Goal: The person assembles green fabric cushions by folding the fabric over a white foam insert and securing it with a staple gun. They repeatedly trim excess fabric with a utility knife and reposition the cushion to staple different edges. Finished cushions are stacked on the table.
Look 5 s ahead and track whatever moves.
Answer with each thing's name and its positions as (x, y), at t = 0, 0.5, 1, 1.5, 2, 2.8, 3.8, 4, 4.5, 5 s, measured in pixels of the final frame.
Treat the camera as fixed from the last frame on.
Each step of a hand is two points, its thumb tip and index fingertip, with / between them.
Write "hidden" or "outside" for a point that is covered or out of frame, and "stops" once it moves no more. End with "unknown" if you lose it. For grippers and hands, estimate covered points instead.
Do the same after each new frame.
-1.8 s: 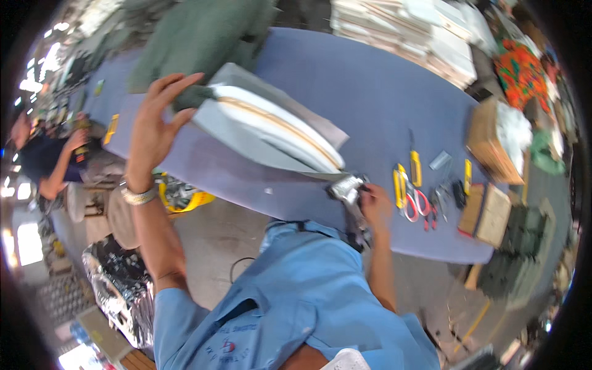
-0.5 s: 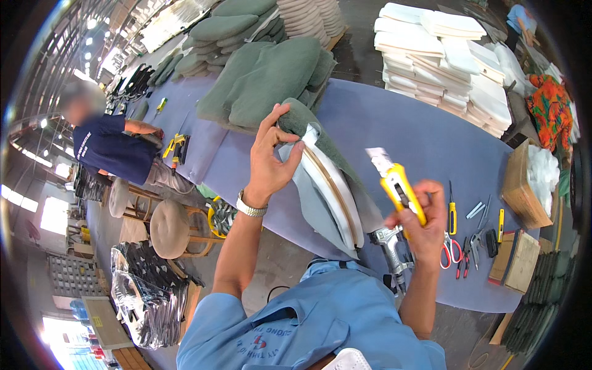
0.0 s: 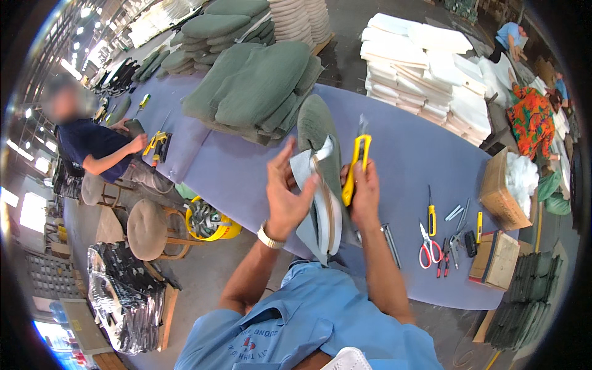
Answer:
green fabric cushion with white foam insert: (320, 180) (312, 209) (325, 226) (327, 222) (333, 219) stops
large yellow utility knife: (357, 165) (364, 189) (407, 206) (360, 216) (369, 213) (363, 210) (358, 217) (359, 219) (364, 210) (364, 209)
left hand: (311, 172)/(307, 167) (312, 167)/(303, 177) (345, 179)/(343, 172) (356, 180)/(364, 173) (356, 178)/(356, 175) (359, 177)/(357, 177) (360, 180)/(357, 179) (359, 177)/(356, 177) stops
right hand: (356, 162)/(353, 162) (364, 184)/(360, 184) (401, 197)/(401, 193) (354, 204)/(355, 206) (361, 202)/(365, 203) (357, 202)/(364, 203) (350, 209)/(358, 209) (352, 210)/(360, 209) (358, 199)/(365, 201) (357, 199)/(364, 198)

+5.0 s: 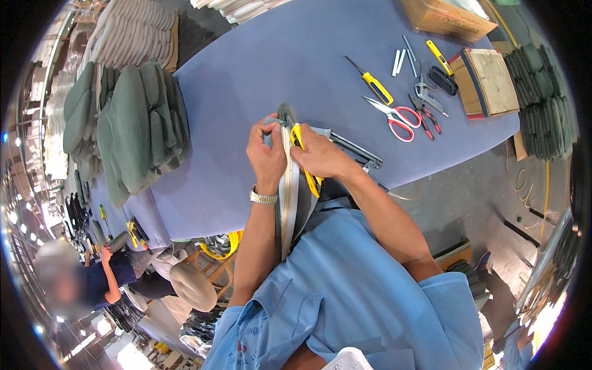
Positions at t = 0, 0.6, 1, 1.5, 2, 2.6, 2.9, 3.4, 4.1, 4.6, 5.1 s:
green fabric cushion with white foam insert: (290, 185) (289, 185) (293, 186) (294, 186) (298, 186) (300, 187) (297, 185) (295, 211) (291, 202) (299, 177) (299, 171)
large yellow utility knife: (303, 157) (304, 160) (306, 165) (318, 154) (319, 131) (320, 126) (339, 120) hidden hidden (364, 134) (364, 134)
left hand: (276, 126)/(275, 127) (277, 125)/(275, 128) (277, 125)/(275, 127) (278, 132)/(275, 133) (285, 141)/(282, 140) (283, 144)/(279, 145) (283, 146)/(280, 146) (262, 164)/(263, 163) (237, 192)/(223, 178) (281, 132)/(279, 125) (293, 149)/(293, 130)
right hand: (292, 150)/(302, 138) (292, 154)/(296, 142) (296, 159)/(301, 147) (304, 151)/(314, 142) (320, 141)/(320, 132) (323, 133)/(321, 125) (335, 132)/(335, 121) (295, 146)/(291, 126) (296, 140)/(287, 113) (294, 129)/(289, 101) (299, 132)/(290, 106)

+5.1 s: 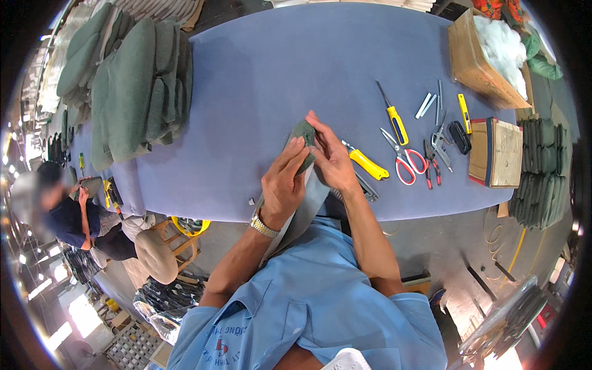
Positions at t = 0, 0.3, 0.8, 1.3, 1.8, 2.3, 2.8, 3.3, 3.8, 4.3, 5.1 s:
green fabric cushion with white foam insert: (301, 190) (288, 188) (283, 197) (291, 185) (296, 187) (301, 185) (301, 192) (301, 202) (279, 215) (274, 203) (317, 221)
left hand: (301, 165)/(307, 147) (305, 171)/(314, 155) (294, 123)/(303, 115) (306, 136)/(304, 110) (310, 148)/(305, 113) (310, 149)/(304, 115) (311, 154)/(298, 119) (322, 161)/(302, 128) (219, 244)/(239, 231) (187, 259)/(218, 234) (321, 259)/(315, 223)
right hand: (311, 149)/(309, 119) (313, 130)/(311, 120) (306, 134)/(308, 114) (311, 135)/(310, 111) (311, 138)/(311, 117) (310, 135)/(310, 112) (310, 135)/(312, 114) (321, 135)/(320, 115) (314, 115)/(308, 114) (333, 101)/(335, 94) (310, 163)/(304, 148)

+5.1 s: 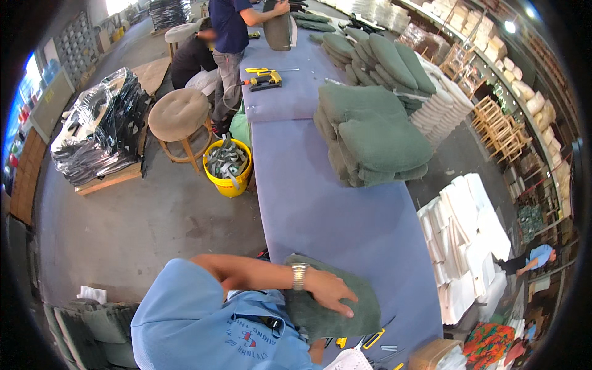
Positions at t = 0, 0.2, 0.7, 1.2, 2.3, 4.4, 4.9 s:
green fabric cushion with white foam insert: (333, 301) (358, 303) (344, 251) (318, 240) (328, 219) (357, 210) (360, 207)
left hand: (351, 314)/(351, 300) (361, 312)/(373, 292) (340, 215)/(351, 223) (287, 197)/(275, 198) (294, 181)/(281, 186) (314, 216)/(328, 195) (322, 210)/(334, 194)
right hand: (366, 282)/(366, 274) (385, 281)/(389, 270) (361, 270)/(372, 253) (319, 315)/(338, 312) (363, 259)/(353, 263) (336, 205)/(326, 215) (341, 201)/(333, 212)

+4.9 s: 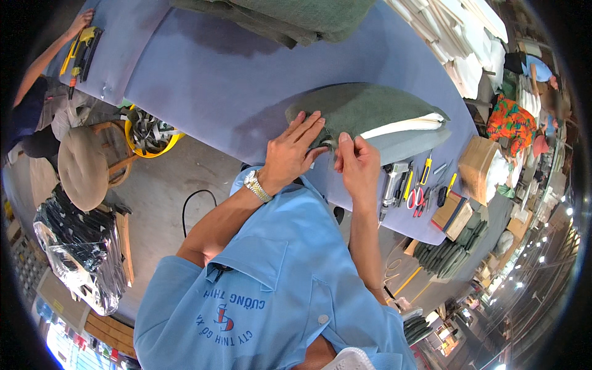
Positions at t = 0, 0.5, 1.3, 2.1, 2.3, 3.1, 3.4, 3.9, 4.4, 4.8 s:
green fabric cushion with white foam insert: (370, 122) (378, 110) (370, 123) (370, 119) (371, 116) (377, 102) (373, 101) (375, 108) (382, 117) (378, 118)
silver pneumatic staple gun: (393, 181) (393, 181) (393, 181) (393, 181) (393, 181) (393, 181) (393, 181) (387, 169) (385, 192) (352, 170)
left hand: (321, 149)/(320, 121) (312, 127)/(313, 107) (317, 151)/(318, 130) (321, 142)/(321, 113) (321, 137)/(328, 114) (322, 115)/(310, 86) (315, 110)/(311, 86) (319, 114)/(312, 88) (331, 133)/(324, 100) (323, 135)/(327, 102)
right hand: (342, 134)/(341, 157) (337, 94)/(334, 121) (334, 128)/(333, 154) (341, 129)/(341, 153) (339, 125)/(340, 148) (324, 114)/(318, 118) (316, 116)/(313, 117) (380, 178)/(394, 175) (375, 194)/(380, 188) (334, 181)/(340, 171)

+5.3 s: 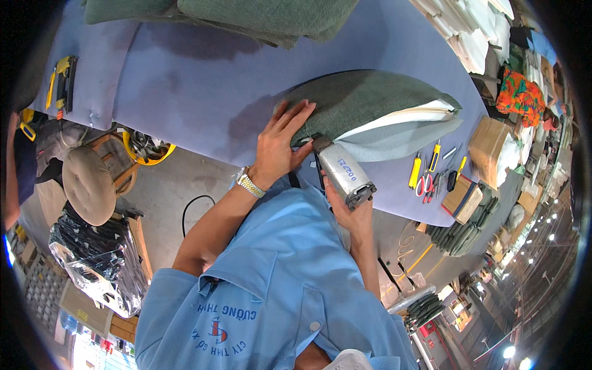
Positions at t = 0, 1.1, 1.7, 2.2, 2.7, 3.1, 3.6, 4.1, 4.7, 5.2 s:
green fabric cushion with white foam insert: (372, 115) (374, 109) (372, 119) (366, 126) (355, 194) (375, 178) (383, 164) (374, 157) (375, 169) (386, 182)
silver pneumatic staple gun: (343, 173) (354, 170) (380, 162) stops
left hand: (309, 142)/(314, 106) (312, 130)/(309, 93) (305, 146)/(312, 115) (297, 166)/(312, 140) (283, 248)/(278, 218) (349, 220)/(347, 175) (374, 177)/(400, 144) (371, 174)/(399, 144) (362, 186)/(386, 152) (375, 186)/(409, 160)
right hand: (323, 187)/(331, 171) (345, 187)/(358, 173) (420, 145)/(430, 142) (413, 135)/(418, 128) (404, 171)/(407, 162) (404, 169)/(408, 157) (401, 168)/(405, 155) (397, 160)/(396, 164) (404, 169)/(397, 174) (406, 170)/(400, 171)

